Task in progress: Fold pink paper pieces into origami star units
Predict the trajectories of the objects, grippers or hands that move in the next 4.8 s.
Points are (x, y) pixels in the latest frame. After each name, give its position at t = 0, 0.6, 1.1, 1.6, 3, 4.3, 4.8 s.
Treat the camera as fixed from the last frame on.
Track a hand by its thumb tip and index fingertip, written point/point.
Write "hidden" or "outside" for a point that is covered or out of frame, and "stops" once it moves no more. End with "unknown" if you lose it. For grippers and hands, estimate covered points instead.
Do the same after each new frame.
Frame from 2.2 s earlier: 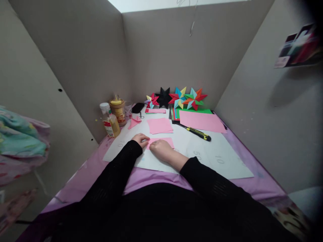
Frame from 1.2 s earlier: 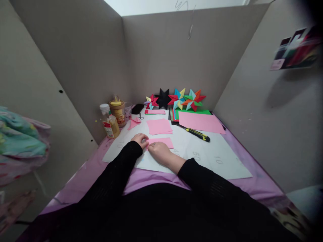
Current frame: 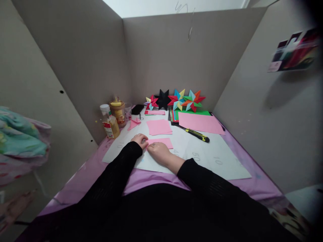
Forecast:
pink paper square: (160, 143) (160, 143) (160, 143) (160, 143) (162, 143) (163, 139) (159, 134)
left hand: (147, 143)/(147, 140) (148, 144)/(148, 138) (148, 144)/(148, 142) (149, 145)/(148, 141) (160, 151)/(159, 137) (160, 147)/(157, 130) (150, 131)/(141, 122)
right hand: (151, 150)/(150, 150) (149, 152)/(149, 152) (149, 152)/(148, 151) (148, 149)/(149, 143) (174, 139)/(173, 135) (172, 136)/(169, 136) (175, 133)/(174, 136)

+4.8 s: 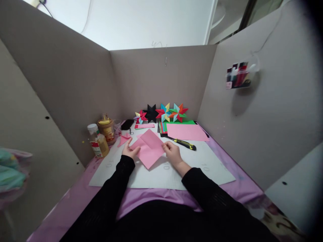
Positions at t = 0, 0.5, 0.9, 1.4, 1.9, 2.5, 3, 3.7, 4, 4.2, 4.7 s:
pink paper square: (149, 149) (150, 144) (150, 145) (150, 152) (149, 156) stops
left hand: (140, 147)/(131, 138) (144, 149)/(137, 142) (143, 147)/(134, 141) (143, 154)/(146, 152) (146, 167)/(151, 166) (147, 166)/(152, 166) (149, 166)/(153, 165) stops
right hand: (163, 146)/(163, 149) (162, 146)/(162, 139) (162, 148)/(159, 141) (162, 157)/(153, 153) (159, 164)/(157, 164) (154, 152)/(154, 154) (156, 155)/(157, 157) (156, 152)/(154, 153) stops

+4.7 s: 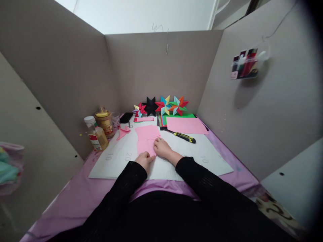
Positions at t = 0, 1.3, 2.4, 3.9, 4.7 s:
left hand: (150, 160)/(155, 157) (152, 159)/(154, 159) (152, 158)/(153, 159) (143, 151)/(134, 140) (149, 163)/(155, 161)
right hand: (155, 146)/(154, 146) (161, 155)/(153, 159) (157, 160)/(156, 164) (156, 156)/(151, 155) (153, 146)/(153, 147)

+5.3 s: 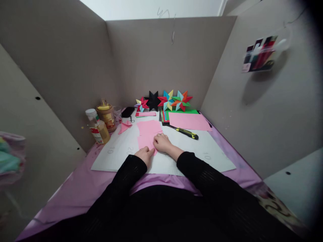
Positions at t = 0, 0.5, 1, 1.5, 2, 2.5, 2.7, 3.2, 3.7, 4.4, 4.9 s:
pink paper square: (147, 143) (148, 143) (148, 143) (148, 142) (150, 144) (150, 143) (150, 143) (148, 143) (150, 142) (158, 141) (161, 142)
left hand: (149, 156)/(155, 150) (150, 156)/(155, 149) (150, 156)/(155, 149) (151, 157)/(154, 150) (154, 155)/(154, 151) (153, 154)/(155, 150) (152, 154)/(155, 150) (151, 154)/(154, 149) (138, 143)/(127, 134) (153, 155)/(157, 152) (162, 158)/(164, 148)
right hand: (155, 141)/(155, 142) (154, 141)/(155, 142) (154, 141)/(155, 142) (158, 144)/(155, 145) (158, 157)/(155, 162) (161, 151)/(155, 153) (163, 146)/(159, 148) (160, 147)/(154, 144) (159, 149)/(153, 150) (168, 140)/(163, 139) (169, 141)/(164, 141)

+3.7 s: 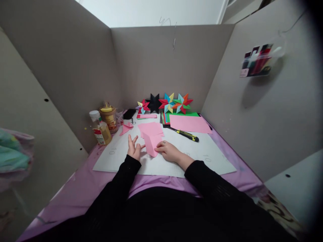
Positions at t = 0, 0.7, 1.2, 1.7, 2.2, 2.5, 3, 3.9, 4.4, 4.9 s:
pink paper square: (151, 143) (159, 143) (162, 144) (161, 145) (163, 145) (161, 144) (161, 145) (159, 149) (152, 146) (153, 147)
left hand: (139, 144)/(129, 136) (154, 156)/(158, 153) (163, 160)/(165, 150) (160, 153)/(161, 146) (161, 153)/(161, 146) (168, 165)/(172, 160) (160, 151)/(160, 145) unknown
right hand: (159, 151)/(154, 151) (169, 142)/(163, 141) (170, 143)/(165, 142) (168, 147)/(161, 147) (170, 144)/(164, 143) (170, 145)/(163, 144) (168, 144)/(163, 144) (161, 150)/(155, 147) (163, 147)/(157, 143) (160, 150)/(154, 147)

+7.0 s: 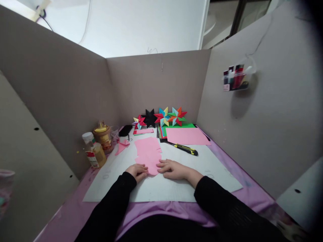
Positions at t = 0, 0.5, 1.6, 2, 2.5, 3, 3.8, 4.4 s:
left hand: (147, 174)/(149, 172) (151, 164)/(148, 168) (149, 162)/(149, 164) stops
right hand: (165, 177)/(157, 171) (165, 176)/(157, 171) (164, 176)/(156, 170) (165, 175)/(158, 170) (164, 174)/(159, 174) (166, 174)/(158, 168) (163, 180)/(154, 169) (160, 183)/(153, 167)

